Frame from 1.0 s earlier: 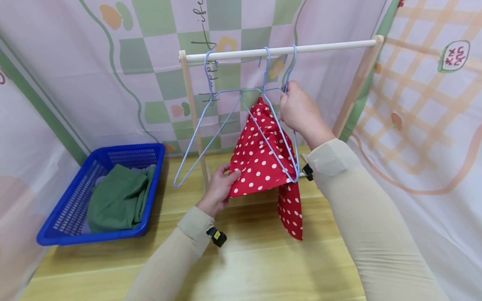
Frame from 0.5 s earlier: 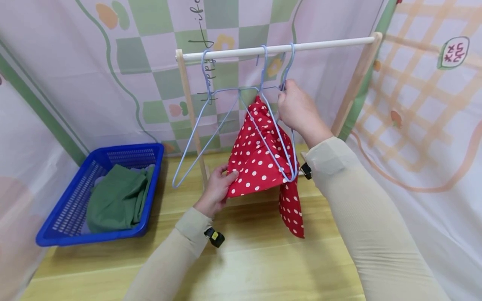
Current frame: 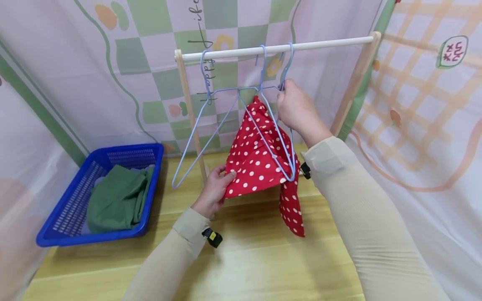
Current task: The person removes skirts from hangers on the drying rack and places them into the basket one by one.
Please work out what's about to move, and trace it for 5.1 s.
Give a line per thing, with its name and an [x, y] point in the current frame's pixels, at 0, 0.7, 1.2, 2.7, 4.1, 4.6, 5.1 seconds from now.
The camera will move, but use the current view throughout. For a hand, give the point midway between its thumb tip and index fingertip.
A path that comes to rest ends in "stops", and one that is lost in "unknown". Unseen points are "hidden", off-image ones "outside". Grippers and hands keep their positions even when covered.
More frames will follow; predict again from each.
red polka-dot skirt: [261, 161] [260, 160] [259, 160] [258, 160] [256, 161] [253, 159] [252, 160]
left hand: [242, 167] [241, 168] [240, 168] [239, 170] [237, 170] [232, 169] [227, 171]

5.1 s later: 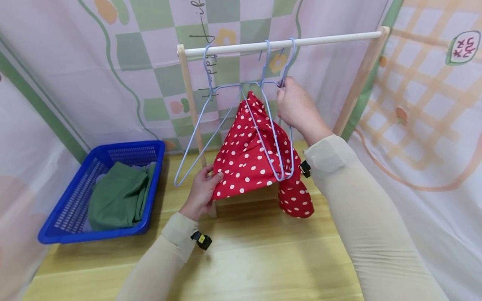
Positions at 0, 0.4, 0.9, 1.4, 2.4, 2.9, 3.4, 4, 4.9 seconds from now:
red polka-dot skirt: [254, 157] [253, 159] [252, 159] [252, 161] [249, 163] [247, 164] [245, 165] [243, 165] [240, 167]
left hand: [229, 168] [225, 168] [228, 168] [226, 165] [222, 169] [218, 171] [212, 175] [202, 180] [195, 189]

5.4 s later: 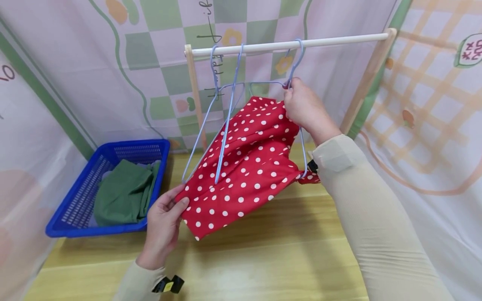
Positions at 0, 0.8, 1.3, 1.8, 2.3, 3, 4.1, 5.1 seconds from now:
red polka-dot skirt: [241, 169] [233, 172] [227, 179] [200, 208] [186, 211] [178, 212] [176, 219] [161, 220]
left hand: [194, 190] [178, 196] [160, 188] [149, 184] [145, 169] [151, 162] [142, 171] [135, 163]

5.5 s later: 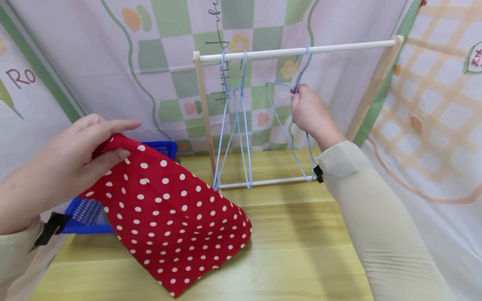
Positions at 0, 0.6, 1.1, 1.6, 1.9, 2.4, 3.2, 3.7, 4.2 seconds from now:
red polka-dot skirt: [167, 213] [162, 216] [165, 216] [142, 225] [124, 223] [96, 194] [88, 156] [87, 159] [92, 159]
left hand: [142, 146] [143, 159] [147, 158] [142, 170] [129, 167] [85, 128] [56, 73] [56, 72] [61, 61]

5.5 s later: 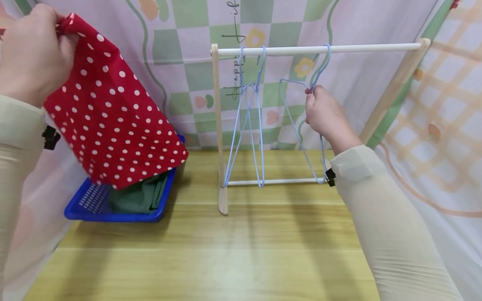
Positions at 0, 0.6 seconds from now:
red polka-dot skirt: [111, 113] [124, 107]
left hand: [73, 25] [94, 42]

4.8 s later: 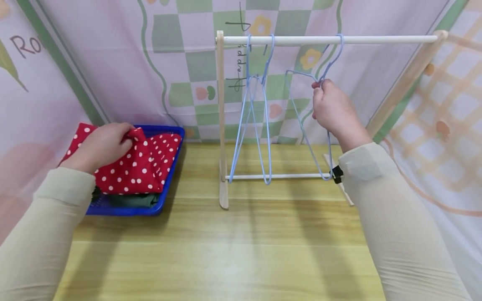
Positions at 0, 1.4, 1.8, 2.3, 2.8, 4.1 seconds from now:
red polka-dot skirt: [130, 163] [120, 161] stops
left hand: [145, 139] [182, 159] [179, 162] [167, 169] [168, 175] [178, 179]

